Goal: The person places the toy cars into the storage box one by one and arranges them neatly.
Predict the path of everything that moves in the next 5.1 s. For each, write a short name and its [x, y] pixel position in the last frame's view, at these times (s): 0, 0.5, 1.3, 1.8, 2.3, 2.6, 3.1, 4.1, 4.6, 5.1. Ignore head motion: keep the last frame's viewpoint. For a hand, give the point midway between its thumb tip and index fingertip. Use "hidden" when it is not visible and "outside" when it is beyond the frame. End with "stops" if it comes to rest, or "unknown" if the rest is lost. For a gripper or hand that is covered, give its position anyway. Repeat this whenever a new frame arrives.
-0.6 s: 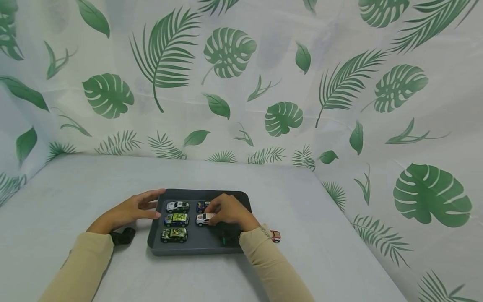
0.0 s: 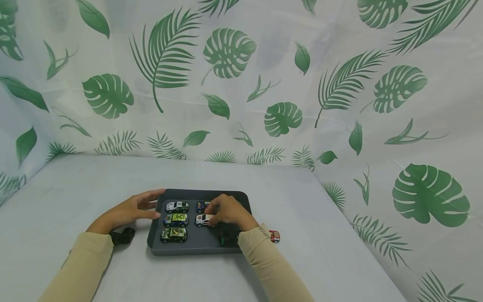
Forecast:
right hand: [216, 220] [216, 217] [224, 213] [233, 214] [246, 214] [252, 216] [261, 221] [272, 230] [275, 235] [275, 237]

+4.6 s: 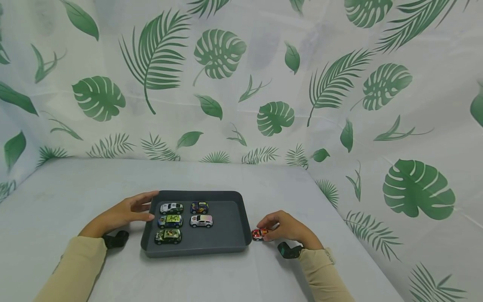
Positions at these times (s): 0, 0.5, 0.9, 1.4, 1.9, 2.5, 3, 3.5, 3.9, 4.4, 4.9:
red toy car: [263, 234] [262, 234] [262, 232] [262, 226] [259, 223] [252, 222] [244, 223] [236, 224] [227, 225] [215, 227] hidden
right hand: [269, 233] [269, 235] [269, 233] [270, 227] [267, 224] [259, 223] [252, 224] [243, 224] [235, 225] [223, 227] unknown

